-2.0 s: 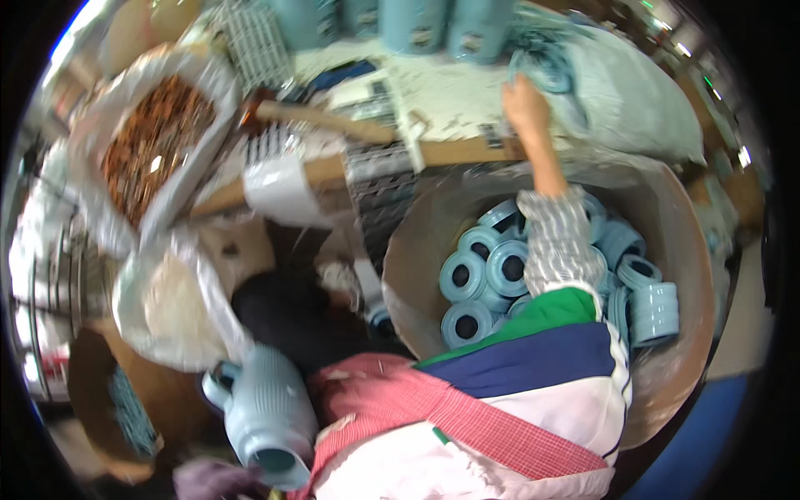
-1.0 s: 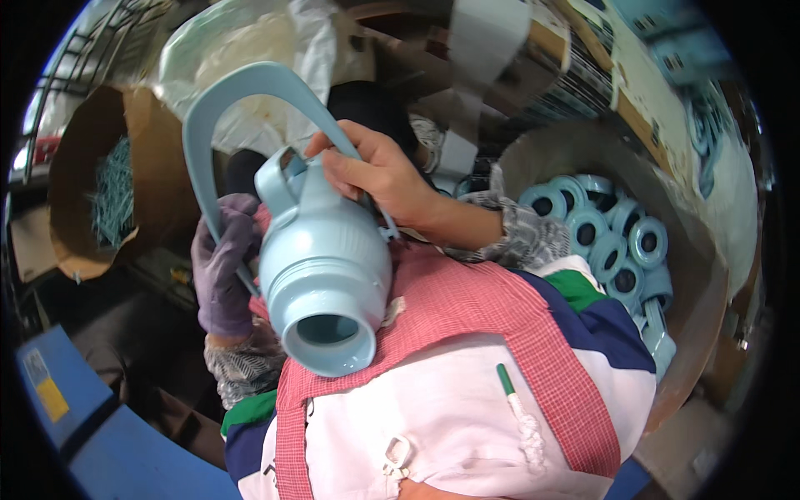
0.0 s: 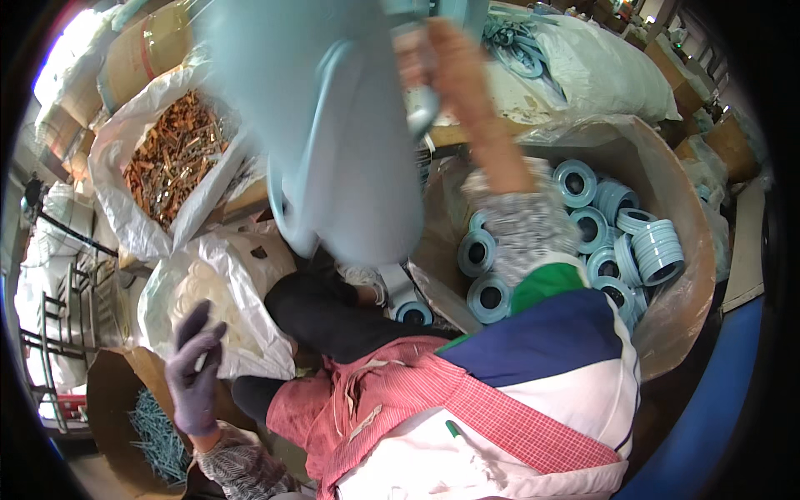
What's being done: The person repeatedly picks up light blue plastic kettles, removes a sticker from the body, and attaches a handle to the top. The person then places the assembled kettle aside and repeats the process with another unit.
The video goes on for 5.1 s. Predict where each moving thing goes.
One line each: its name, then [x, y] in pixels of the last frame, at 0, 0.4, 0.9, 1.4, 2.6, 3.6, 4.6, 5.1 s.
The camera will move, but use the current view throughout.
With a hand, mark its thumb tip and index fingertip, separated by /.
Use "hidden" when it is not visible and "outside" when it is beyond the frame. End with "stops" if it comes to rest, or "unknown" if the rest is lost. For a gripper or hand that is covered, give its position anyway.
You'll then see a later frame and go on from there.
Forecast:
light blue plastic kettle: [325, 119] [446, 38] [411, 26] stops
light blue plastic kettle: hidden hidden hidden hidden [235, 439] [285, 330] [290, 377] [251, 424]
black and white rectangular label: hidden hidden hidden hidden hidden [396, 101] [335, 393] [338, 414]
left hand: [216, 350]/[217, 331] [269, 295]/[269, 273] [246, 322]/[240, 305] [314, 475]/[310, 473] [287, 471]/[284, 467] [231, 361]/[217, 344] [201, 341]/[196, 339] [160, 451]/[151, 426]
right hand: [425, 35]/[408, 29] [471, 28]/[487, 22] [376, 43]/[379, 37] [421, 74]/[418, 71] [425, 59]/[419, 53] [393, 101]/[385, 96] [325, 386]/[307, 368] [318, 364]/[310, 353]

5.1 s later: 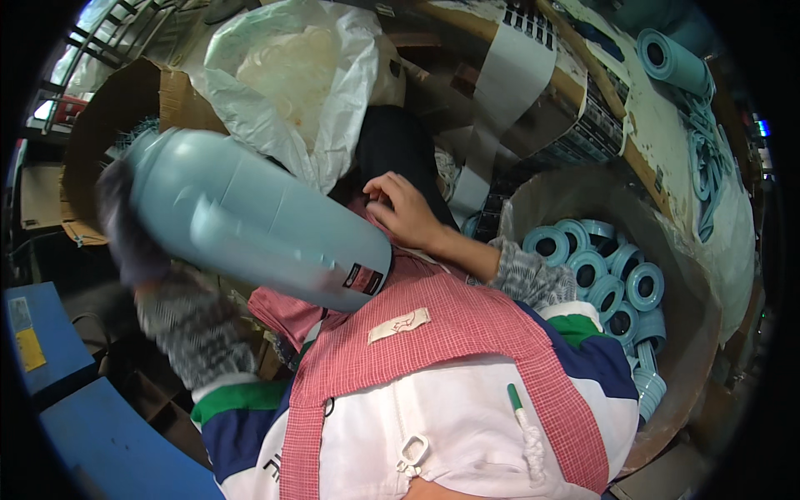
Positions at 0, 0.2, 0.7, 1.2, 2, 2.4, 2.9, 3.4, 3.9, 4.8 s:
light blue plastic kettle: [256, 219] [181, 269] [174, 267] [73, 219] [374, 84] [386, 127] [287, 123] [303, 182] [302, 181] [303, 196]
black and white rectangular label: [362, 279] [305, 259] hidden hidden hidden hidden hidden hidden hidden hidden
translucent white ring: hidden hidden [318, 85] [326, 77] [383, 37] hidden hidden hidden hidden hidden
narrow black logo sticker: hidden hidden hidden hidden hidden hidden [521, 25] [518, 44] [417, 62] [280, 153]
left hand: [119, 187]/[132, 149] [62, 322]/[71, 278] [93, 292]/[97, 291] unknown
right hand: [368, 208]/[370, 192] [328, 111]/[324, 109] [317, 86]/[320, 84] [326, 76]/[325, 83] [395, 67]/[378, 50] [398, 131]/[384, 122] [527, 13]/[528, 10] [520, 42]/[524, 33] [427, 77]/[432, 71] [282, 156]/[298, 143]

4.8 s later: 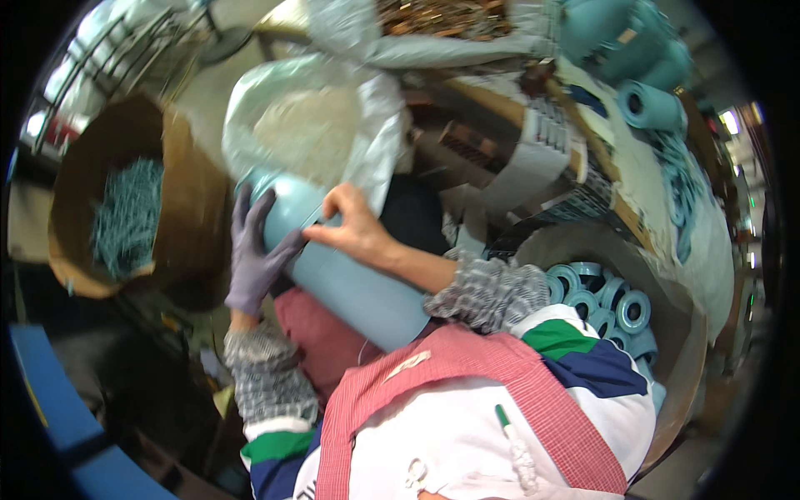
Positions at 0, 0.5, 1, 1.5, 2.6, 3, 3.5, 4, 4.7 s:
light blue plastic kettle: [340, 269] [326, 310] [387, 295] [411, 302] [423, 291] [400, 286] [375, 307] [377, 305] [501, 164]
black and white rectangular label: hidden hidden hidden hidden [479, 238] [483, 278] [481, 297] hidden hidden
copper-colored trim strip: hidden hidden [457, 24] [345, 243] [381, 256] hidden hidden hidden hidden
copper-colored trim strip: hidden hidden hidden hidden hidden hidden [368, 332] [374, 334] [511, 98]
wooden-handled mallet: [578, 119] [578, 119] [578, 119] [578, 119] [578, 119] [578, 119] [578, 119] [578, 119] [565, 101]
left hand: [296, 237]/[272, 197] [273, 276]/[269, 265] [333, 272]/[327, 261] [344, 257]/[337, 239] [364, 266]/[356, 257] [366, 335]/[356, 306] [377, 361]/[350, 336] [373, 356]/[360, 329] [399, 93]/[404, 91]
right hand: [314, 227]/[328, 214] [397, 59]/[386, 53] [461, 20]/[455, 17] [363, 233]/[358, 228] [446, 25]/[454, 34] [444, 17]/[455, 19] [386, 337]/[382, 328] [393, 347]/[379, 327] [549, 92]/[556, 72]

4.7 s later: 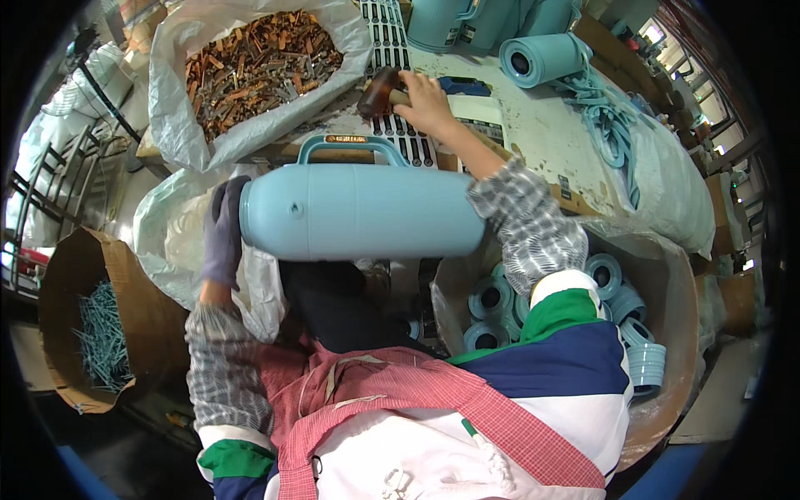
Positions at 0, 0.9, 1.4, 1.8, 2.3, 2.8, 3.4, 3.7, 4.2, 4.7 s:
light blue plastic kettle: [360, 210] [336, 204] [338, 188] [288, 270] [273, 297] [246, 377] [263, 357] [280, 370] [296, 387] [296, 387]
copper-colored trim strip: [346, 139] [324, 135] [312, 116] [228, 234] hidden hidden hidden [296, 310] [291, 340] [285, 380]
wooden-handled mallet: [419, 105] [395, 108] [425, 115] stops
light blue round base cap: hidden hidden [489, 291] [477, 275] [305, 280] hidden hidden hidden hidden hidden
light blue arched handle: hidden hidden hidden hidden hidden hidden hidden [612, 159] [600, 161] [366, 257]
left hand: [235, 193]/[244, 184] [215, 162]/[223, 162] [203, 183]/[211, 172] [179, 323]/[197, 306] [201, 369]/[207, 355] [214, 491]/[203, 482] [266, 407]/[252, 391] [316, 442]/[305, 424] [319, 467]/[318, 436] [302, 315]/[294, 278]
right hand: [399, 105]/[400, 79] [406, 89]/[412, 73] [485, 322]/[479, 298] [475, 299]/[478, 267] [330, 336]/[307, 312] [282, 317]/[287, 318] [589, 154]/[601, 149] [580, 159]/[593, 159] [587, 177]/[596, 175] [415, 198]/[402, 170]

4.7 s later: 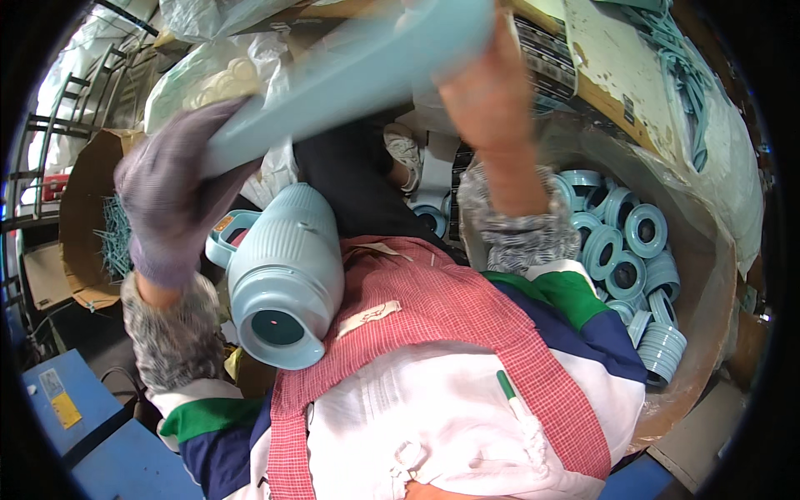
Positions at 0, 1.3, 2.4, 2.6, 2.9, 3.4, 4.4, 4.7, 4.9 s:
light blue plastic kettle: [288, 272] [310, 277] outside outside outside outside outside outside hidden
light blue arched handle: [356, 77] [202, 146] hidden hidden hidden hidden hidden hidden hidden
bunch of light blue handles: [679, 69] [679, 69] [679, 69] [679, 69] [679, 69] [668, 53] [664, 79] stops
left hand: [263, 145]/[251, 90] [226, 264]/[229, 238] outside outside outside outside [374, 88]/[389, 69] [320, 150]/[329, 124] [239, 228]/[234, 213]
right hand: [435, 19]/outside [292, 176]/[281, 190] unknown

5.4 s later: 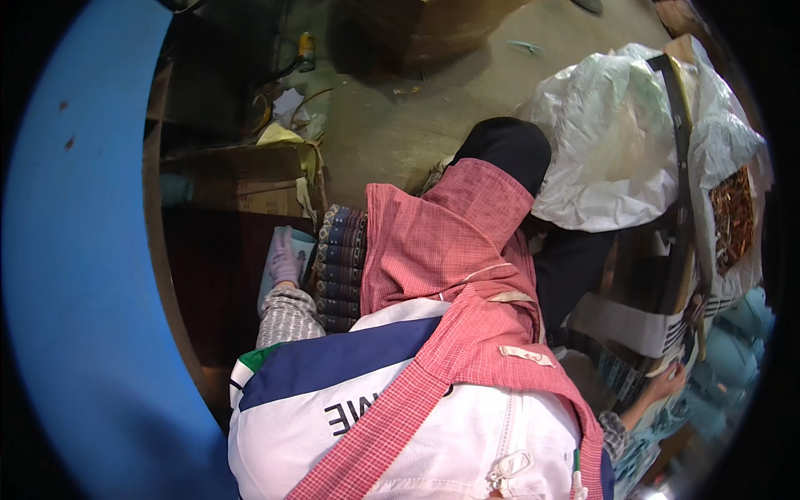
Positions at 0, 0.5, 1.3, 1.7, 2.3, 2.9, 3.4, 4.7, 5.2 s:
light blue plastic kettle: [288, 262] [288, 131] [463, 89] [362, 119] [372, 155] [468, 75] [608, 241] [577, 112] [538, 77]
black and white rectangular label: hidden [631, 272] [576, 235] [597, 243] [574, 214] [591, 235] [551, 286] [626, 196] [582, 157]
translucent white ring: hidden hidden hidden hidden hidden hidden hidden [589, 144] [622, 174]
left hand: [302, 252]/[289, 227] [331, 178]/[309, 190] [499, 112]/[488, 104] [395, 125]/[376, 98] [398, 203]/[401, 169] [435, 20]/outside [632, 222]/[640, 184] outside outside
right hand: [676, 363]/[681, 364] [644, 270]/[650, 257] [587, 235]/[594, 205] [601, 242]/[607, 224] [580, 212]/[582, 197] [600, 234]/[607, 214] [559, 285]/[574, 260] [586, 150]/[593, 147] [618, 171]/[614, 170]

